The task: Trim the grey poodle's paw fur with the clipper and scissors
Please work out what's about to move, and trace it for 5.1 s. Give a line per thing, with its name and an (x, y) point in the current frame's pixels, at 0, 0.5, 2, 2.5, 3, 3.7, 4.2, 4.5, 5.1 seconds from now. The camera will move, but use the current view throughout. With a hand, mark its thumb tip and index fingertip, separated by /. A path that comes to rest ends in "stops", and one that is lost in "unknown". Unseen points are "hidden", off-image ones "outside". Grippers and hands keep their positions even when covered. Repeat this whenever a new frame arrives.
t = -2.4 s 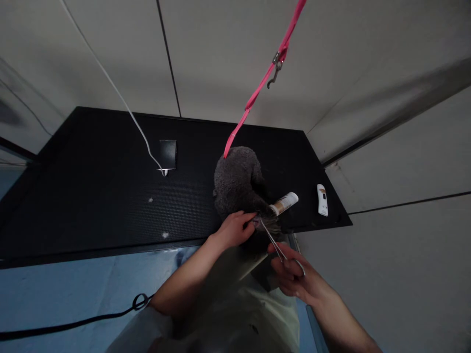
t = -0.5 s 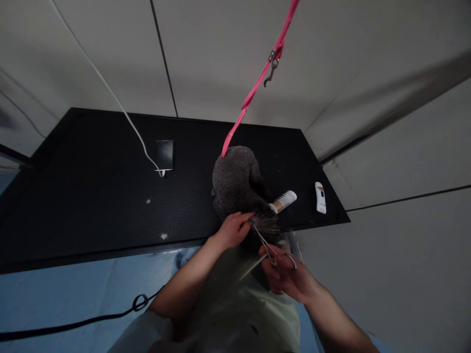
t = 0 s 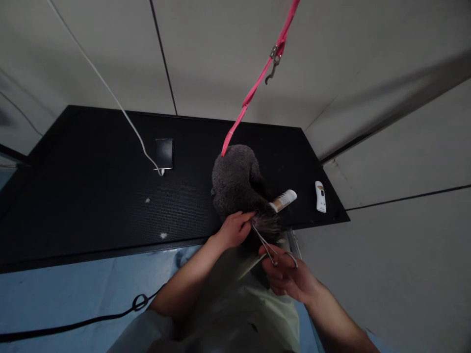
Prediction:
metal scissor-style forceps: (269, 246) (270, 247) (265, 247) (270, 252) (267, 248) (270, 247) (268, 251) (268, 241) (253, 201)
left hand: (248, 222)/(257, 213) (249, 221)/(255, 210) (251, 216)/(257, 205) (251, 218)/(259, 208) (253, 220)/(259, 209) (254, 221)/(260, 210) (254, 222)/(261, 212) (254, 220)/(259, 220) (248, 216)/(244, 219)
right hand: (276, 256)/(263, 253) (281, 257)/(265, 253) (271, 257)/(259, 246) (275, 264)/(264, 253) (273, 255)/(262, 247) (277, 252)/(264, 249) (272, 264)/(264, 255) (282, 256)/(263, 248) (249, 227)/(252, 206)

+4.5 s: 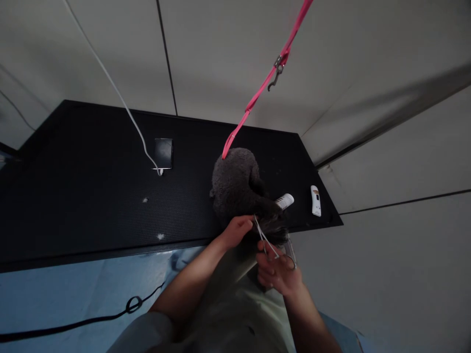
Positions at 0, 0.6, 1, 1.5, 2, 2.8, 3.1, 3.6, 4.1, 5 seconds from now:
metal scissor-style forceps: (267, 242) (253, 203) (256, 201) (257, 206) (283, 220) (262, 257) (265, 255) (266, 253) (269, 255) (269, 256)
left hand: (253, 222)/(258, 222) (247, 217)/(243, 221) (211, 221)/(208, 220) (235, 222)/(232, 209) (232, 219)/(240, 212) (240, 224)/(248, 215) (241, 225)/(249, 216) stops
right hand: (281, 257)/(262, 250) (249, 229)/(252, 208) (246, 220)/(251, 208) (245, 217)/(249, 212) (269, 229)/(272, 221) (269, 268)/(252, 259) (274, 262)/(256, 262) (277, 263)/(259, 259) (278, 262)/(262, 255) (277, 262)/(262, 255)

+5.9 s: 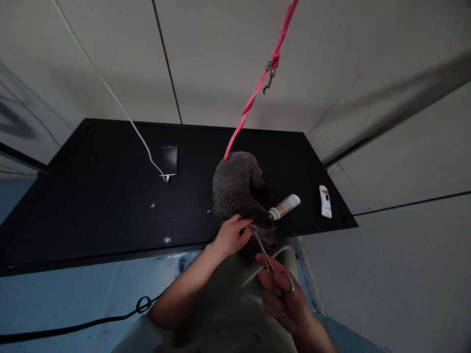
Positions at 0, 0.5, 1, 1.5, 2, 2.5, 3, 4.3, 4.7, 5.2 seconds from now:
metal scissor-style forceps: (267, 258) (267, 255) (271, 257) (270, 258) (272, 257) (277, 260) (275, 262) (284, 224) (296, 204) (244, 215)
left hand: (249, 227)/(254, 221) (251, 230)/(257, 223) (250, 230)/(255, 224) (249, 230)/(256, 227) (251, 233)/(257, 226) (252, 234)/(257, 227) (251, 233)/(256, 227) (265, 255)/(274, 231) (246, 216)/(249, 209) (230, 215)/(231, 213)
right hand: (273, 271)/(258, 259) (273, 265)/(261, 256) (281, 264)/(265, 260) (281, 271)/(264, 260) (283, 268)/(266, 259) (290, 270)/(270, 263) (285, 278)/(268, 269) (271, 240)/(275, 228) (278, 209)/(284, 201) (244, 219)/(243, 210)

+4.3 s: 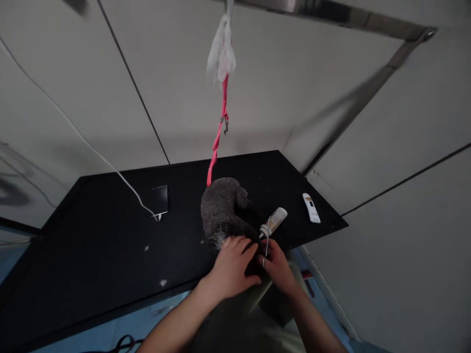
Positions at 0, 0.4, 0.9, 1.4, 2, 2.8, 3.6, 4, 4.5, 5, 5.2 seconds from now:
metal scissor-style forceps: (267, 239) (270, 217) (227, 238) (247, 245) (234, 267) (214, 301) hidden hidden hidden (256, 228) hidden
white nozzle bottle with brown label: (274, 222) (274, 222) (274, 222) (274, 222) (274, 222) (274, 222) (267, 215) (247, 220) (250, 220) (259, 224) (263, 228)
left hand: (254, 274)/(257, 248) (232, 239)/(233, 232) (216, 241)/(218, 239) (218, 244)/(217, 231) (214, 264)/(216, 265) (212, 233)/(216, 230) (221, 249)/(219, 234) stops
right hand: (258, 257)/(261, 244) (255, 226)/(261, 217) (227, 242)/(225, 233) (231, 241)/(225, 236) (232, 259)/(228, 261) (217, 280)/(208, 267) (256, 220)/(259, 217) (230, 234)/(234, 227) (232, 232)/(237, 224) (254, 227)/(259, 223) (228, 242)/(224, 235)

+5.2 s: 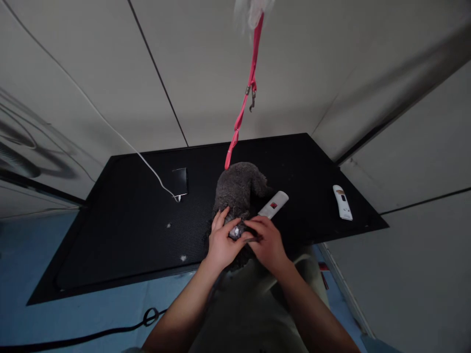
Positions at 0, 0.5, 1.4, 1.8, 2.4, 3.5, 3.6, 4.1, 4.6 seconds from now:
left hand: (242, 235)/(241, 221) (245, 240)/(243, 220) (246, 242)/(246, 222) (246, 243)/(246, 222) (248, 245)/(245, 224) (250, 250)/(246, 227) (250, 250)/(246, 227) (252, 259)/(245, 230) (244, 254)/(244, 232)
right hand: (248, 233)/(244, 225) (241, 234)/(243, 239) (246, 237)/(248, 242) (246, 240)/(246, 243) (250, 238)/(250, 242) (247, 242)/(250, 249) (247, 243)/(248, 246) (247, 242)/(250, 248) (246, 246)/(247, 251)

